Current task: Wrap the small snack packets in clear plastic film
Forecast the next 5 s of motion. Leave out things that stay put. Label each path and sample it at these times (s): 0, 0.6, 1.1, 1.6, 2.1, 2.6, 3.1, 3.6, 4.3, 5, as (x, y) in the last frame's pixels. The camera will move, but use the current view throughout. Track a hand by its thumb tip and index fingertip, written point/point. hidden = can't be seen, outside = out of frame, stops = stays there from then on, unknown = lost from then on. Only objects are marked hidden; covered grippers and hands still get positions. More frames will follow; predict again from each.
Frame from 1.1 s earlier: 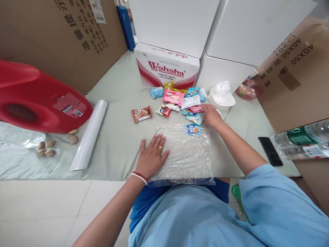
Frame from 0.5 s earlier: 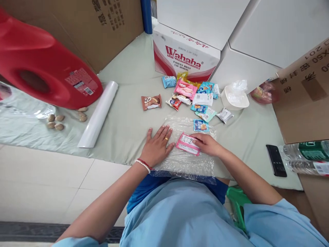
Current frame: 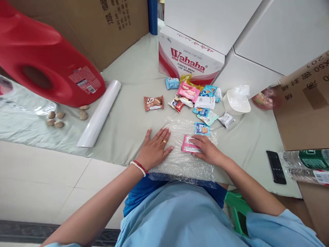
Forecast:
pink and white snack packet: (189, 92) (191, 88) (192, 142) (192, 143) (186, 144) (190, 146) (190, 146) (190, 146) (190, 145) (185, 146)
clear plastic film sheet: (187, 154) (187, 154) (187, 154) (187, 154) (187, 154) (187, 154) (186, 152) (185, 140) (187, 139) (186, 147)
right hand: (193, 151)/(189, 141) (192, 91)/(197, 90) (196, 158)/(194, 146) (192, 153)/(190, 137) (187, 154)/(185, 137) (194, 159)/(193, 141) (213, 178)/(207, 177) (213, 143)/(211, 141) (191, 126)/(190, 125) (189, 152)/(181, 150)

